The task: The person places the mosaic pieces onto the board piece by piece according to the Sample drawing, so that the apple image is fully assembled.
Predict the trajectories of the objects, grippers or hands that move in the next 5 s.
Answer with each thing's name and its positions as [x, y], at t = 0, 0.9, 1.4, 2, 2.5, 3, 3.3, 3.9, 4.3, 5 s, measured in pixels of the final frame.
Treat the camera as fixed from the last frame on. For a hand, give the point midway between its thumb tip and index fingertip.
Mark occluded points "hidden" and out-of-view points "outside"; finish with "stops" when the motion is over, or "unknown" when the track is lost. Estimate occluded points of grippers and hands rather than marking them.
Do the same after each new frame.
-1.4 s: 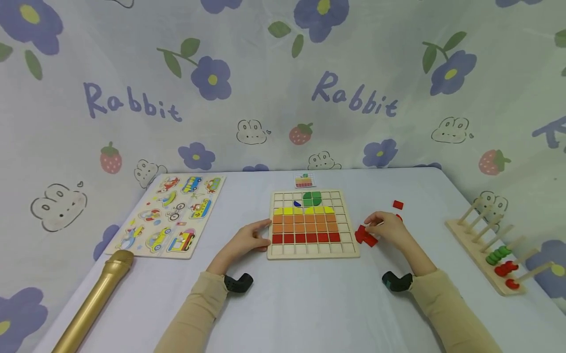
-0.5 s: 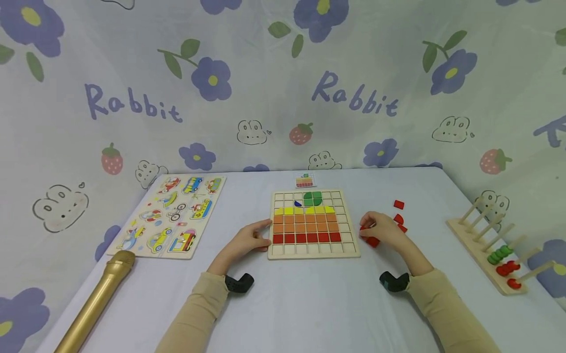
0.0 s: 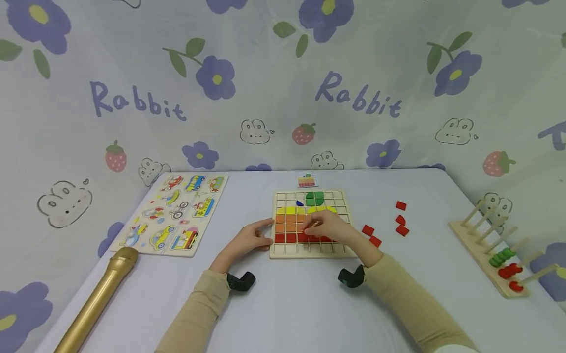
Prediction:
red quarter-circle mosaic piece: [306, 231] [280, 247] stops
red square mosaic piece: [368, 230] [368, 230] [368, 230] [368, 230] [368, 222] [328, 226] [300, 236] [291, 248] stops
right hand: [299, 232] [272, 246] [326, 225] [362, 228] [362, 222] [324, 226] [296, 238] [286, 251] [313, 234] [367, 241]

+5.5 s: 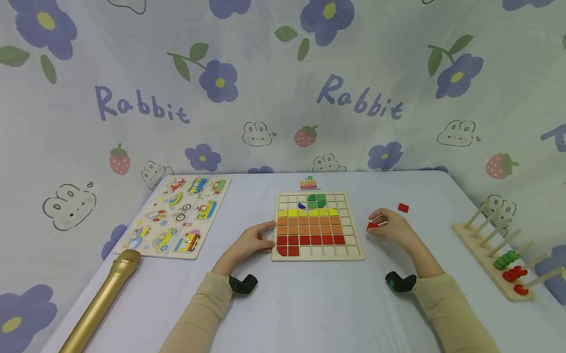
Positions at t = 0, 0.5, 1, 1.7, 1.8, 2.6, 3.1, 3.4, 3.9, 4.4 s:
red square mosaic piece: [372, 226] [328, 233] [306, 248] stops
red square mosaic piece: [403, 208] [403, 208] [403, 208] [403, 208] [403, 208] [403, 207] [398, 205] [365, 206] [318, 244] [317, 250]
right hand: [365, 227] [323, 233] [301, 251] [337, 223] [353, 217] [403, 208] [395, 205] [362, 204] [316, 244] [313, 250]

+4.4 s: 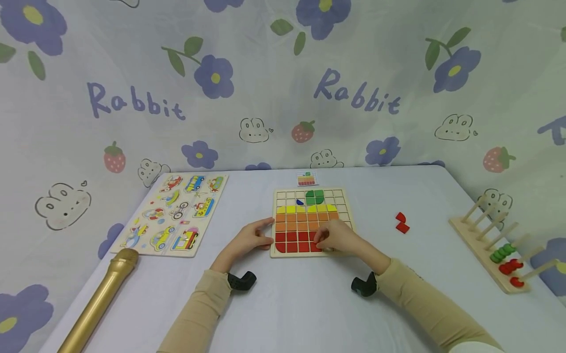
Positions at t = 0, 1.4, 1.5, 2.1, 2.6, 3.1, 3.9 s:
red square mosaic piece: [402, 227] [407, 225] [406, 222] [341, 230] [327, 246] stops
right hand: [311, 247] [405, 228] [400, 226] [339, 230] [323, 247] [378, 210] [385, 215]

